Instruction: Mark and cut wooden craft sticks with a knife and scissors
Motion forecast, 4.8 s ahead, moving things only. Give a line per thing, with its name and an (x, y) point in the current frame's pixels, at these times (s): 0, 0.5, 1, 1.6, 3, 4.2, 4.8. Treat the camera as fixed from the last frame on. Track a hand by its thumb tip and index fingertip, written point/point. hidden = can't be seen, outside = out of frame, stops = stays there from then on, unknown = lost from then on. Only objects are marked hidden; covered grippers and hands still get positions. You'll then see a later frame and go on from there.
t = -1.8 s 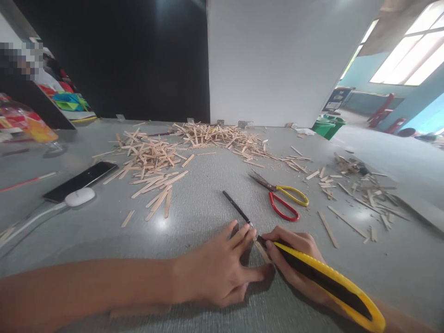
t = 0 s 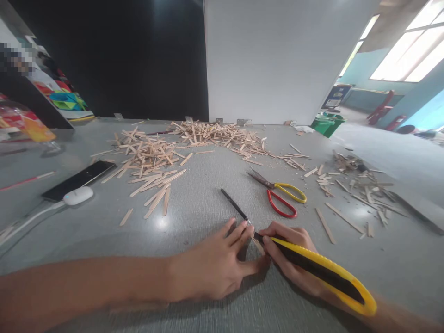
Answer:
yellow and black utility knife: (318, 270) (317, 271) (320, 272) (326, 278) (321, 273) (321, 287) (327, 283)
right hand: (265, 239)/(264, 248) (263, 239)/(262, 247) (265, 239)/(264, 248) (265, 242)/(271, 256) (264, 241)/(263, 247) (264, 246)/(273, 259) (269, 245)/(273, 259)

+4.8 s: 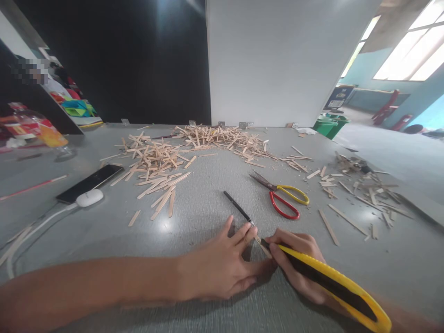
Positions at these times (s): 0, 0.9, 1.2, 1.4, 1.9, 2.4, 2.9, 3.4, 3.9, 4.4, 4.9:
yellow and black utility knife: (329, 282) (319, 264) (314, 260) (309, 258) (306, 258) (309, 258) (306, 257) (311, 266) (310, 272) (310, 275) (310, 270)
short marked wooden craft stick: (264, 249) (251, 200) (254, 204) (253, 202) (246, 201) (249, 211) (243, 203) (261, 242) (263, 240) (261, 241) (259, 230)
left hand: (257, 280)/(276, 261) (245, 204)/(247, 219) (239, 203)/(251, 210) (239, 201)/(246, 213) (237, 200)/(234, 226) (237, 203)/(241, 211) (233, 198)/(237, 205) (252, 236)/(252, 245) (251, 236)/(255, 241) (243, 242)/(249, 248) (244, 228)/(245, 240)
right hand: (271, 246)/(276, 259) (274, 235)/(269, 241) (272, 237)/(269, 242) (273, 235)/(267, 233) (272, 234)/(264, 239) (273, 233)/(266, 236) (273, 232)/(265, 237) (271, 244)/(267, 257) (272, 243)/(262, 246) (273, 244)/(263, 246) (275, 237)/(270, 234)

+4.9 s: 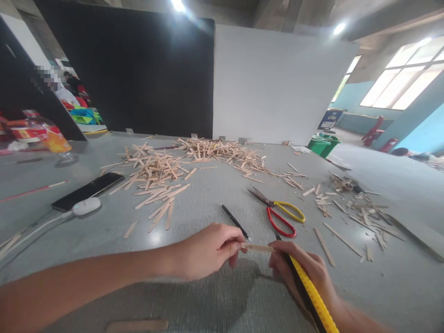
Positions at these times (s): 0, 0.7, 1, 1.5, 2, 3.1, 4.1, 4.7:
yellow and black utility knife: (309, 291) (292, 239) (273, 264) (271, 267) (272, 267) (269, 266) (265, 262) (263, 257)
short marked wooden craft stick: (257, 247) (253, 249) (247, 260) (246, 260) (246, 259) (246, 260) (242, 257) (242, 256)
left hand: (244, 244)/(244, 257) (238, 242)/(236, 263) (233, 254)/(230, 270) (232, 255)/(229, 269) (233, 255)/(228, 269) stops
right hand: (274, 255)/(268, 252) (286, 245)/(283, 222) (281, 270)/(264, 256) (273, 271)/(278, 281) (273, 271)/(277, 280) (273, 267)/(279, 279) (272, 264)/(274, 273) (269, 261)/(271, 267)

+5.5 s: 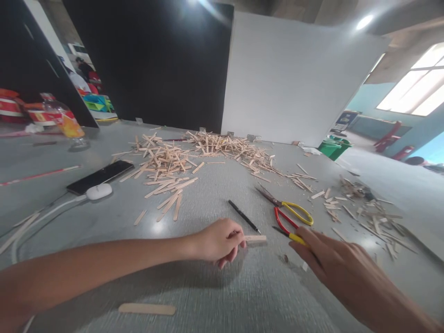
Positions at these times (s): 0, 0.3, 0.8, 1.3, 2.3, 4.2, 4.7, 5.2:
yellow and black utility knife: (297, 239) (292, 251) (292, 255) (291, 259) (293, 256) (307, 248) (326, 226) hidden
short marked wooden craft stick: (255, 239) (266, 241) (268, 244) (264, 251) hidden hidden hidden hidden
left hand: (247, 238)/(242, 251) (258, 240)/(253, 254) (262, 241)/(254, 258) (263, 252)/(258, 255) (243, 195)/(247, 209) (206, 177)/(210, 186) (186, 201)/(184, 196) (221, 224)/(220, 229)
right hand: (290, 243)/(293, 246) (272, 236)/(274, 258) (275, 241)/(273, 264) (271, 244)/(273, 266) (282, 230)/(271, 239) (293, 221)/(283, 241) (324, 215)/(329, 228) (304, 223)/(296, 205)

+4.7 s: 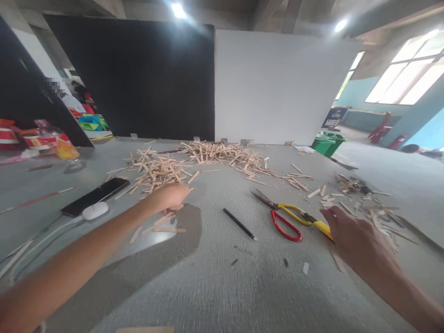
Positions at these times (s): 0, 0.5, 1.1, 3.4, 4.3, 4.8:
yellow and black utility knife: (322, 228) hidden hidden (338, 242) stops
left hand: (183, 214)/(181, 208) (217, 235)/(216, 241) (225, 263)/(239, 262) (218, 234)/(233, 224) (218, 233)/(232, 225) (212, 225)/(222, 229)
right hand: (319, 215)/(327, 228) (301, 226)/(292, 208) (292, 234)/(286, 214) unknown

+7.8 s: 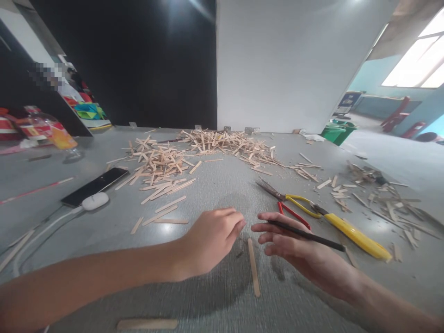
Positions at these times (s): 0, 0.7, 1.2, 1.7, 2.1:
black pen: (305, 235) (306, 244) (303, 246) (302, 245) (291, 240)
left hand: (242, 221)/(241, 233) (240, 231)/(234, 242) (243, 239)/(238, 245) (253, 279)/(258, 271) (253, 284)/(259, 273)
right hand: (272, 235)/(262, 220) (263, 234)/(261, 245) (260, 238)/(266, 254) (257, 241)/(272, 249) (250, 241)/(268, 254)

